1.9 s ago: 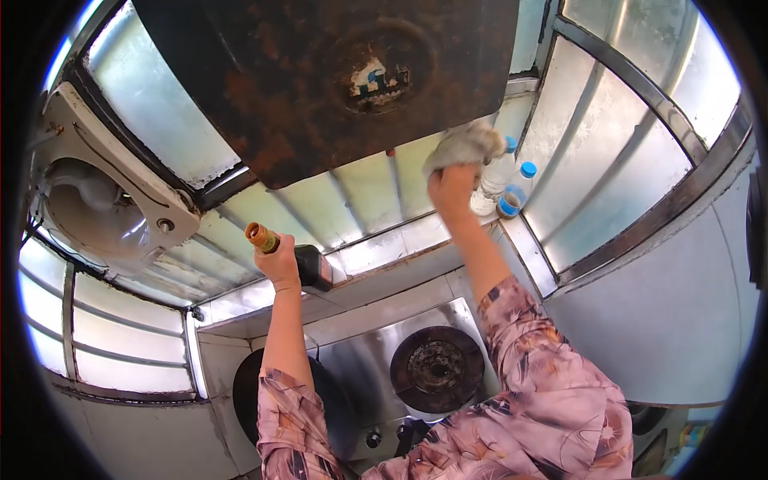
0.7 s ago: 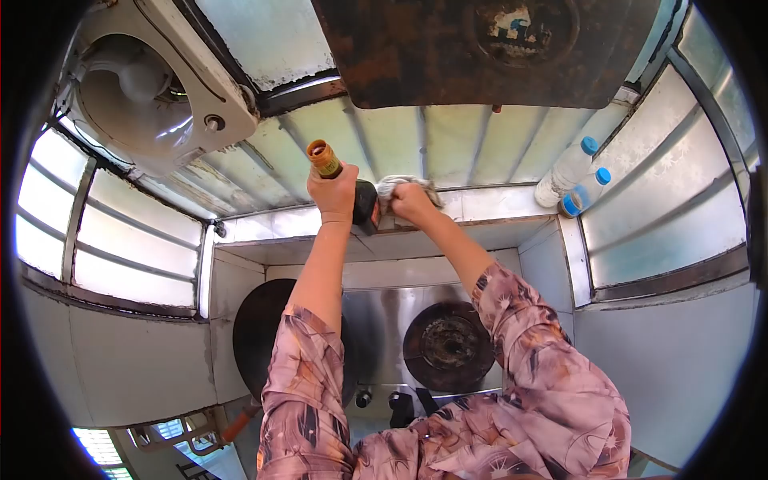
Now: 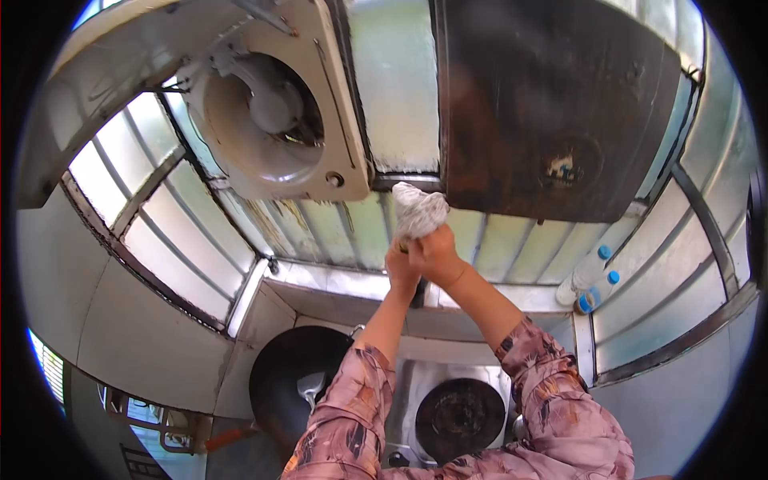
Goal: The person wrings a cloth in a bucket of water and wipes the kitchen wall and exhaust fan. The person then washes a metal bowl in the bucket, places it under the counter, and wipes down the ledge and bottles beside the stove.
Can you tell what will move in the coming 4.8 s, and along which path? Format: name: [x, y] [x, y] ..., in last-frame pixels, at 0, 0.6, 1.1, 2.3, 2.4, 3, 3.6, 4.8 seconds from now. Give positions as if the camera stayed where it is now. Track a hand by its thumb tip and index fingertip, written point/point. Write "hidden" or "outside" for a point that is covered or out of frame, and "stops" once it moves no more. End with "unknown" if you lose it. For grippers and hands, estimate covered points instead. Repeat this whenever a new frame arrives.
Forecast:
grey cleaning cloth: [419, 210] [391, 121] [388, 56] [484, 281] [500, 277] [698, 133] [646, 189] [738, 228]
dark sauce bottle: [415, 286] [415, 265] [416, 265] [411, 267] [411, 265] [414, 268] stops
left hand: [421, 239]/[411, 233] [422, 247]/[411, 242] [421, 249]/[410, 239] [425, 278]/[392, 269] [422, 277]/[395, 266] [426, 306]/[400, 280] [494, 369]/[494, 350] [750, 265]/[751, 228]
right hand: [409, 238]/[401, 216] [366, 138]/[361, 105] [364, 79]/[360, 47] [489, 290]/[491, 276] [497, 286]/[501, 277] [687, 110]/[677, 103] [637, 178]/[640, 169] unknown

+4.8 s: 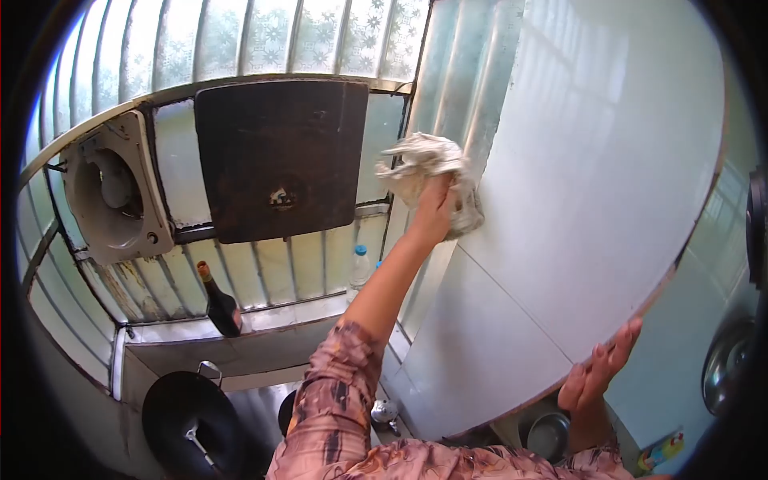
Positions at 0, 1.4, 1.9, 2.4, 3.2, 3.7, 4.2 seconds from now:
grey cleaning cloth: [428, 174] [478, 61] [428, 68] [435, 265] [444, 256] [406, 311] [396, 246]
left hand: [459, 191]/[454, 167] [492, 63]/[493, 46] [442, 65]/[436, 60] [463, 276]/[464, 265] [460, 262]/[463, 251] [423, 309]/[417, 296] [403, 243]/[394, 231]
right hand: [590, 365]/[604, 336] [585, 365]/[586, 362] [565, 366]/[569, 365] [548, 358]/[564, 350] [540, 351]/[566, 344] [571, 362]/[581, 357] [546, 358]/[573, 347]

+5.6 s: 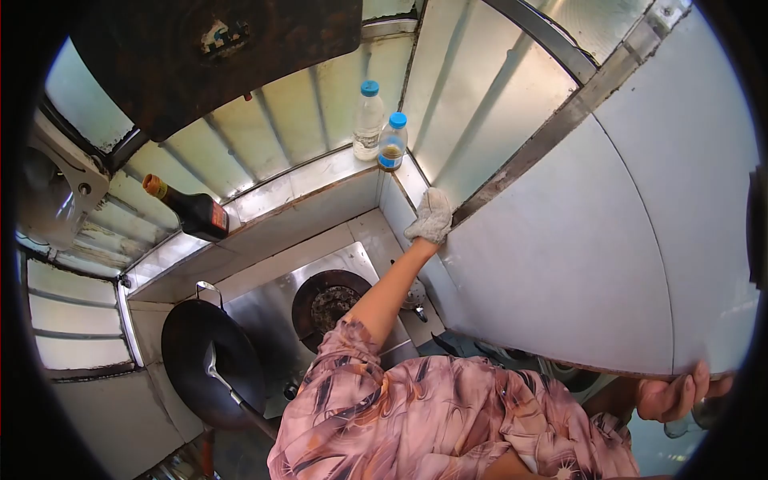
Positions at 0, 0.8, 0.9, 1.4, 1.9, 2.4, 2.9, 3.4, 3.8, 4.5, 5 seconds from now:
grey cleaning cloth: [432, 216] [424, 211] [422, 214] [369, 193] [390, 158] [372, 174] [385, 164] [408, 194] [389, 141] stops
short blue-capped bottle with blue label: [392, 143] [392, 143] [392, 143] [392, 143] [392, 143] [392, 143] [409, 146] [439, 198] [436, 206] stops
tall clear blue-capped bottle: [368, 122] [368, 122] [368, 122] [368, 122] [372, 118] [353, 126] stops
left hand: [444, 206]/[440, 192] [428, 235]/[432, 229] [428, 242]/[433, 235] [362, 183]/[364, 170] [386, 159]/[387, 150] [385, 174]/[380, 172] [384, 164]/[384, 164] [408, 182]/[411, 180] [403, 153]/[395, 149] [404, 153]/[394, 145] [403, 160]/[394, 153]

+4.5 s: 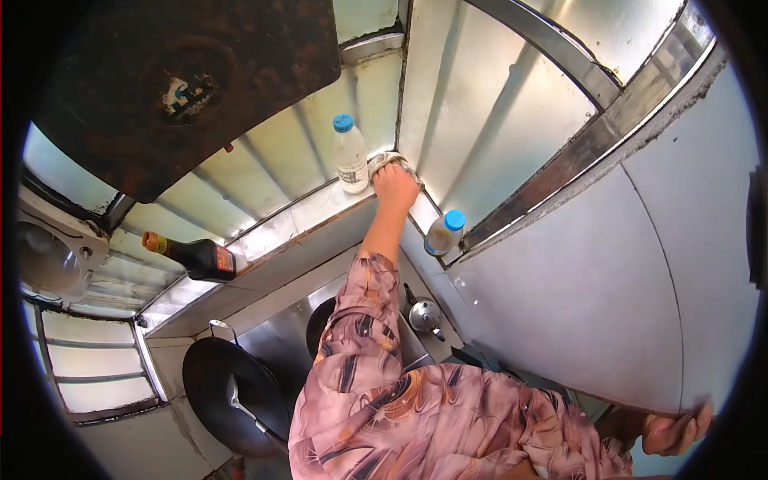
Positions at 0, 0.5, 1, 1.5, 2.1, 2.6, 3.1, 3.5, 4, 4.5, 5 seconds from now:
grey cleaning cloth: [390, 163] [390, 167] [393, 170] [389, 161] [389, 163] [392, 172] [390, 163] [395, 236] [270, 207] [363, 228] [396, 167]
left hand: [406, 175]/[395, 168] [406, 184]/[396, 177] [406, 183]/[400, 176] [406, 180]/[400, 176] [403, 180]/[395, 175] [406, 190]/[396, 183] [407, 182]/[401, 179] [381, 221]/[379, 218] [247, 222]/[236, 206] [350, 236]/[348, 232] [400, 187]/[398, 170]
right hand: [693, 413]/[696, 417] [691, 410]/[695, 414] [688, 416]/[695, 416] [692, 411]/[695, 414] [681, 422]/[693, 416] [684, 415]/[694, 416] [677, 420]/[688, 421] [660, 435]/[675, 433] [660, 430]/[673, 435] [671, 425]/[681, 426] [674, 422]/[685, 420]

